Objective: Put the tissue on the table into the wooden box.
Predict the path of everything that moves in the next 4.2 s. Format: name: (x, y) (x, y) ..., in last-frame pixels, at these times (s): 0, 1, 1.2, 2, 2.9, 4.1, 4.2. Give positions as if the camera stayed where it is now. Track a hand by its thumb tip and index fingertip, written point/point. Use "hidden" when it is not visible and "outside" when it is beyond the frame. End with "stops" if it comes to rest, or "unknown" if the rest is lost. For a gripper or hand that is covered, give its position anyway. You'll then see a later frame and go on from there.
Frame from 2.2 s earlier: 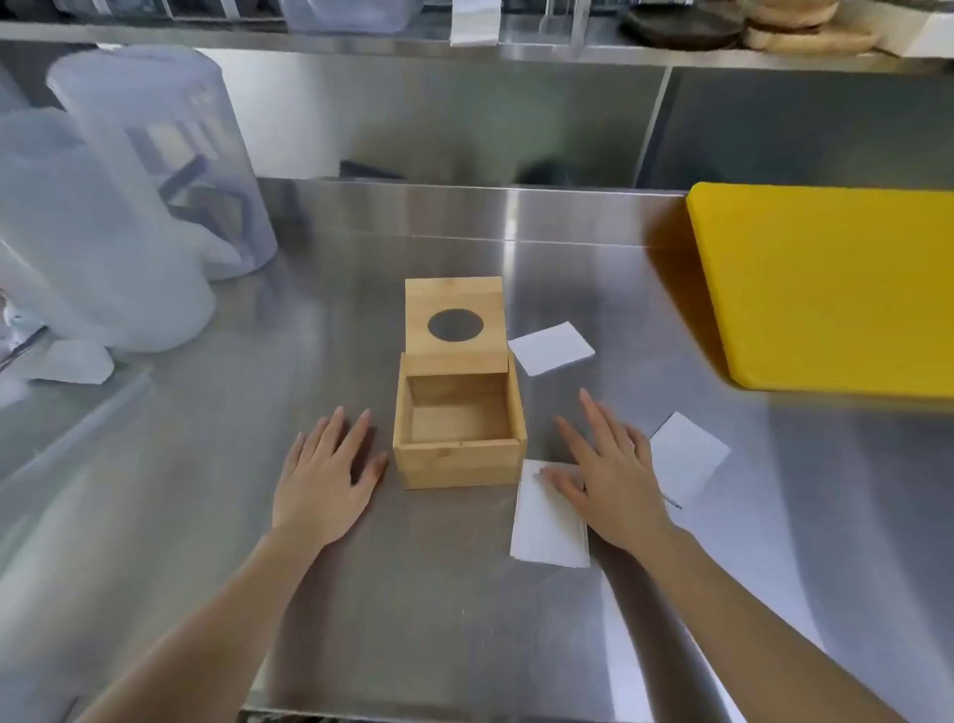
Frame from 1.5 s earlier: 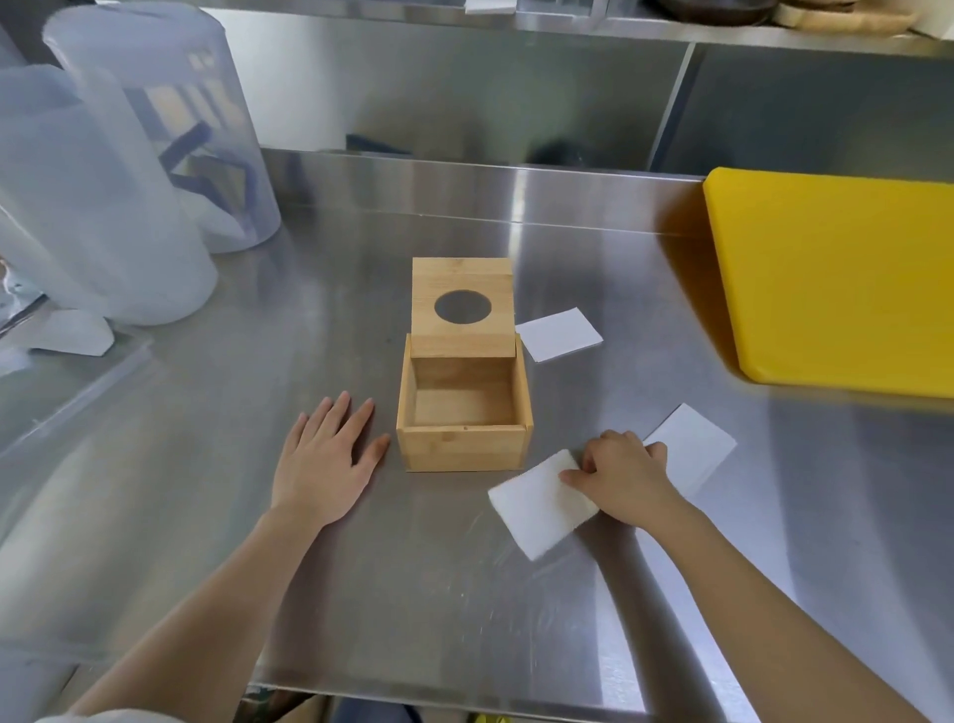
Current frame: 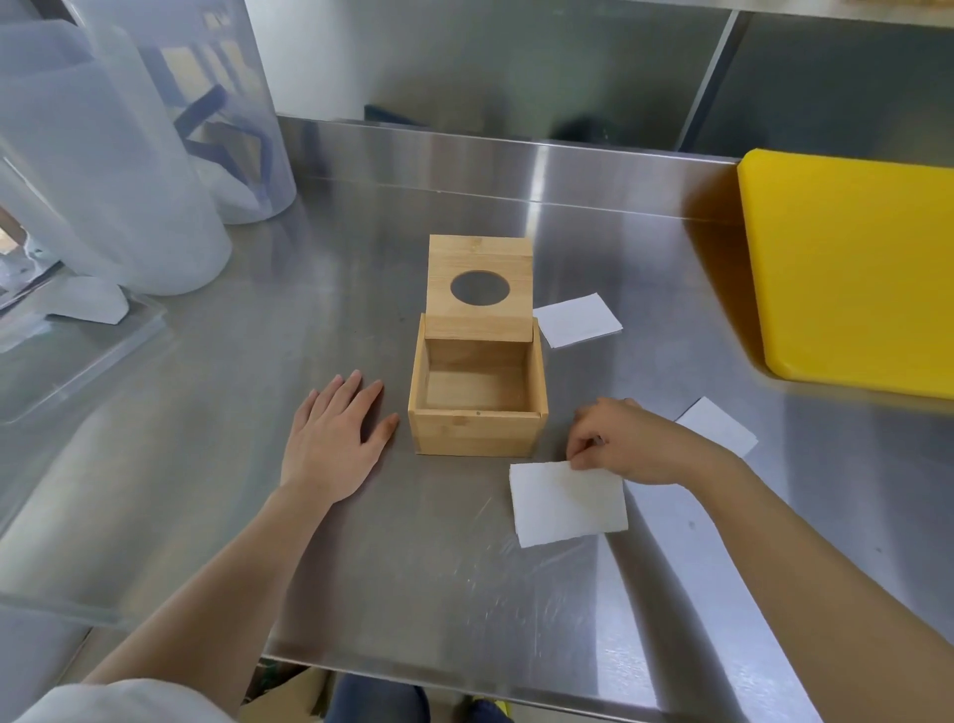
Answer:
white folded tissue: (568, 502) (457, 395) (452, 392) (466, 394) stops
white folded tissue: (717, 431) (717, 431) (717, 431) (717, 431) (689, 464) (553, 425) (517, 413)
right hand: (566, 452)/(567, 463) (480, 369)/(487, 385) (483, 367)/(485, 383) (590, 352)/(578, 359) (660, 442)/(684, 426) (562, 388)/(561, 393) (529, 381)/(524, 387)

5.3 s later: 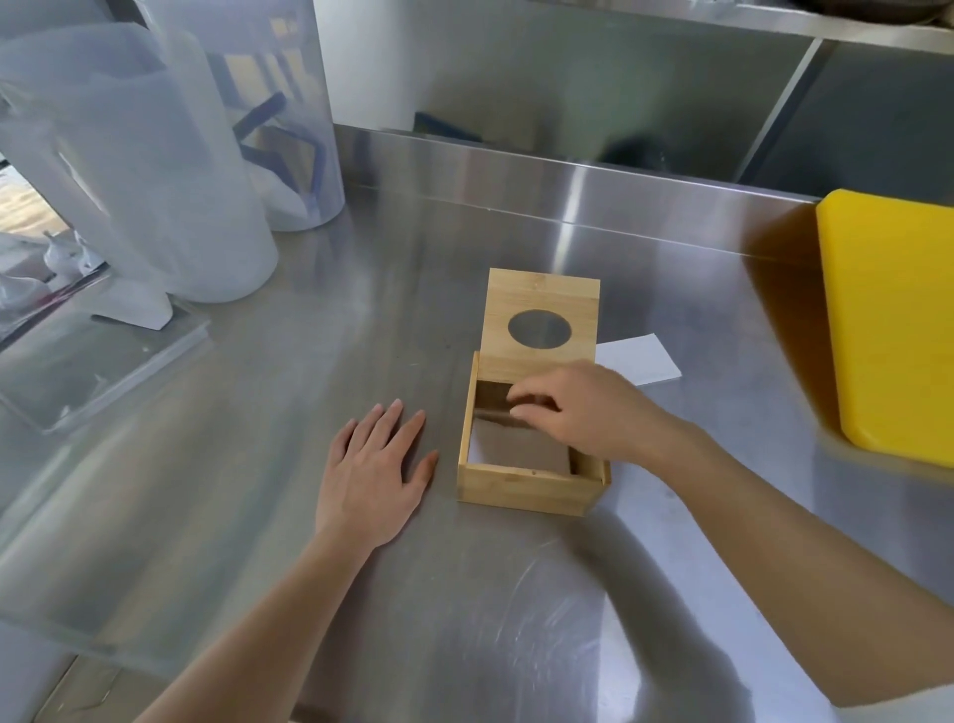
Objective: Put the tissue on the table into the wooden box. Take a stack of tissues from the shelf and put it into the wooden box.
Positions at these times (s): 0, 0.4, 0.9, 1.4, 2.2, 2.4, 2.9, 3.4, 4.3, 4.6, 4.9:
white folded tissue: (637, 359) (637, 359) (632, 366) (638, 374) (670, 361) (646, 389) (528, 461) (509, 450) (520, 449) stops
left hand: (432, 450)/(419, 408) (431, 450)/(418, 411) (430, 448)/(419, 409) (431, 447)/(418, 411) (432, 447)/(420, 409) (432, 448)/(418, 409) (432, 447)/(418, 411) (433, 448)/(419, 409) (437, 453)/(424, 415) (432, 258)/(435, 238) outside
right hand: (512, 402)/(506, 407) (636, 303)/(623, 304) (622, 372)/(619, 333) (626, 379)/(630, 354) (681, 336)/(679, 348) (660, 357)/(661, 374) (508, 427)/(512, 443) (519, 419)/(523, 436) (545, 360)/(542, 348) (567, 241)/(563, 229) (617, 33)/(615, 40)

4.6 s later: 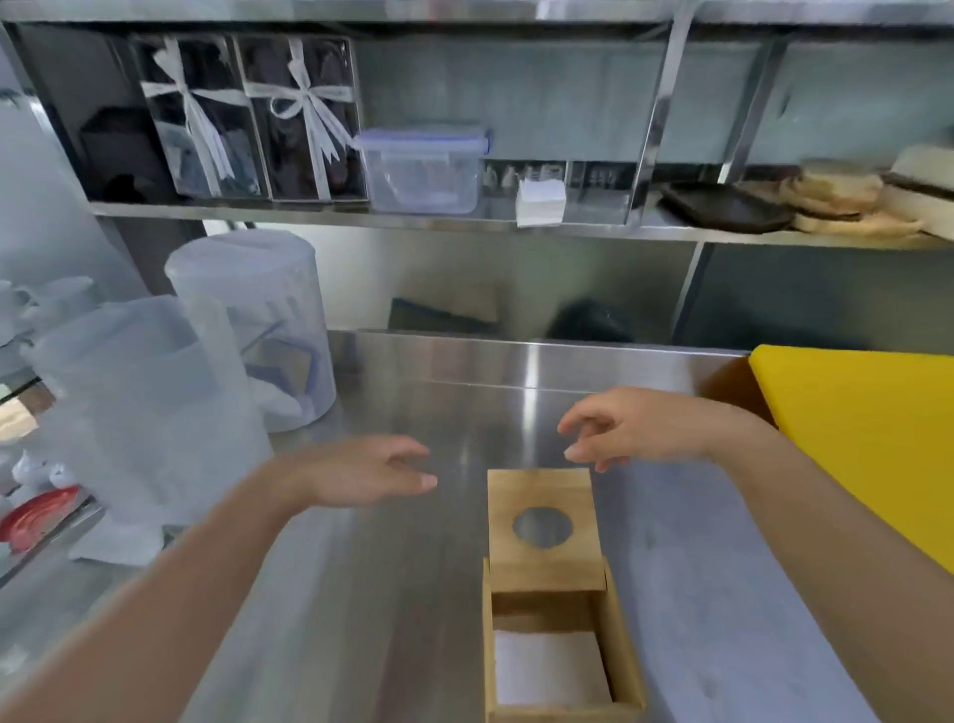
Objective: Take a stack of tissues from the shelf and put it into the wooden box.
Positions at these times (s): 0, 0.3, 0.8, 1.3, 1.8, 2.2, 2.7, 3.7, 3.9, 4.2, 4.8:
thick stack of white tissues: (540, 203) (540, 203) (540, 203) (543, 205) (538, 214) (532, 256) (532, 270) (570, 537) (570, 571) (568, 594) (563, 612)
left hand: (441, 478)/(438, 449) (474, 260)/(471, 256) (495, 157)/(496, 169) (516, 180)/(525, 216) (497, 206)/(521, 239) (501, 203)/(516, 253) (506, 243)/(501, 259) (520, 540)/(490, 554) (519, 570)/(492, 590) (537, 587)/(502, 589) (535, 626)/(502, 658)
right hand: (559, 452)/(552, 433) (568, 289)/(565, 285) (577, 190)/(575, 196) (565, 183)/(561, 202) (559, 210)/(563, 211) (564, 241)/(559, 247) (576, 253)/(569, 258) (611, 515)/(611, 516) (613, 552)/(623, 557) (602, 570)/(615, 574) (577, 581)/(598, 596)

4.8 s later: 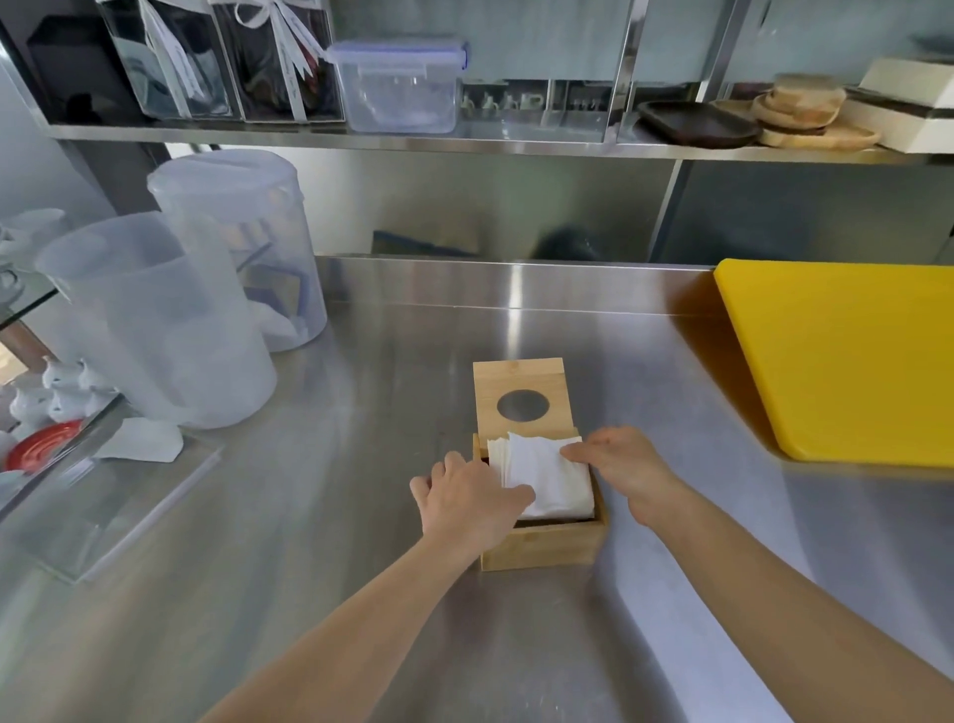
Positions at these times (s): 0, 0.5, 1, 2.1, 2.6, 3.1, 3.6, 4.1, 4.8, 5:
left hand: (517, 482)/(490, 503) (528, 492)/(501, 507) (530, 499)/(491, 493) (527, 497)/(534, 496) (516, 490)/(484, 497) (507, 513)/(474, 521) (493, 503)/(496, 505) (528, 488)/(523, 479) (489, 439)/(489, 417) (488, 437)/(488, 425)
right hand: (552, 445)/(570, 462) (558, 448)/(576, 452) (557, 458)/(569, 463) (545, 490)/(544, 500) (557, 475)/(581, 488) (555, 488)/(588, 494) (569, 494)/(577, 497) (563, 470)/(563, 477) (567, 433)/(560, 419) (573, 435)/(567, 422)

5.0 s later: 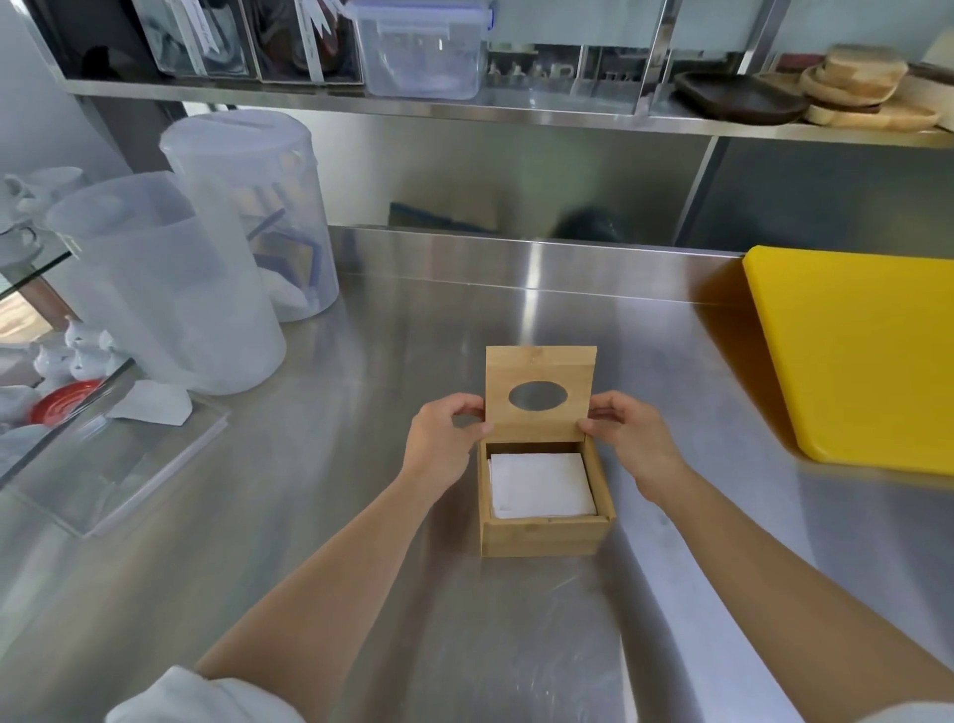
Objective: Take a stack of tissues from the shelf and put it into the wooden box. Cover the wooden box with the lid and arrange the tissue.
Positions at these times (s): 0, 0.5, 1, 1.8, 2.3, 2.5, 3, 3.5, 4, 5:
wooden lid with oval hole: (538, 395) (551, 439) (542, 463) stops
left hand: (493, 418)/(494, 407) (473, 412)/(481, 395) (512, 454)/(489, 416) (507, 466)/(493, 418) (535, 457)/(526, 414) (532, 458)/(527, 415) (524, 462)/(517, 407) (523, 465)/(521, 407) (526, 464)/(519, 406) (544, 475)/(543, 464)
right hand: (581, 421)/(576, 408) (601, 401)/(579, 405) (578, 439)/(582, 414) (575, 453)/(588, 411) (551, 455)/(534, 466) (544, 456)/(534, 471) (526, 460)/(521, 442) (532, 444)/(530, 444) (530, 451)/(521, 449) (554, 458)/(555, 461)

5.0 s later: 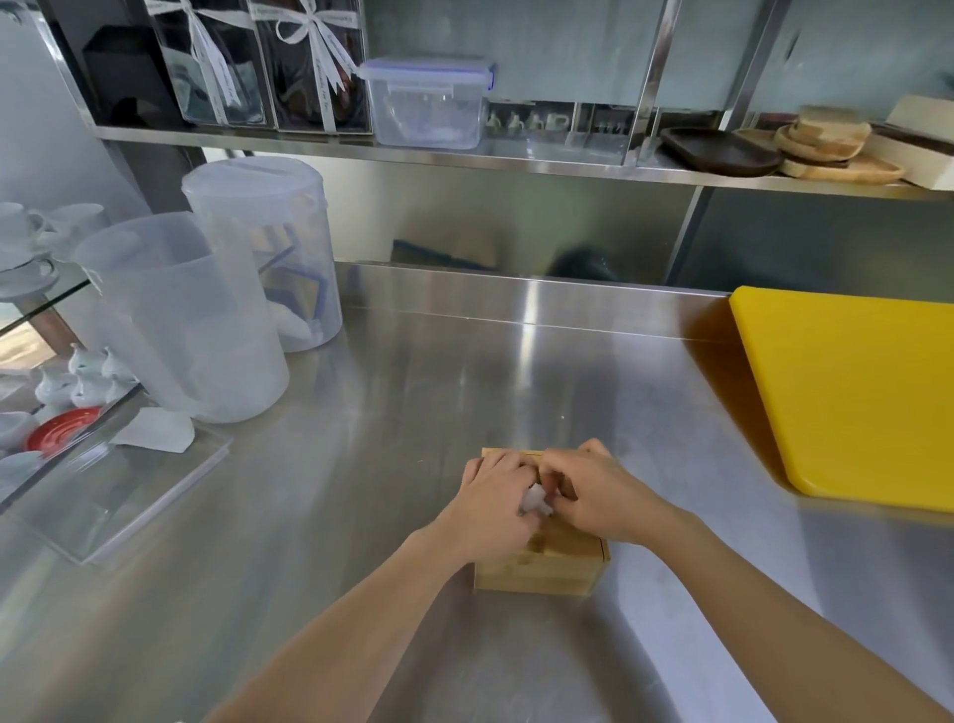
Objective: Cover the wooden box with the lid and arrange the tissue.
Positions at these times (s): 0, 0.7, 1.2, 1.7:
left hand: (539, 505)/(538, 494) (516, 505)/(511, 498) (504, 484)/(489, 496) (499, 483)/(482, 498)

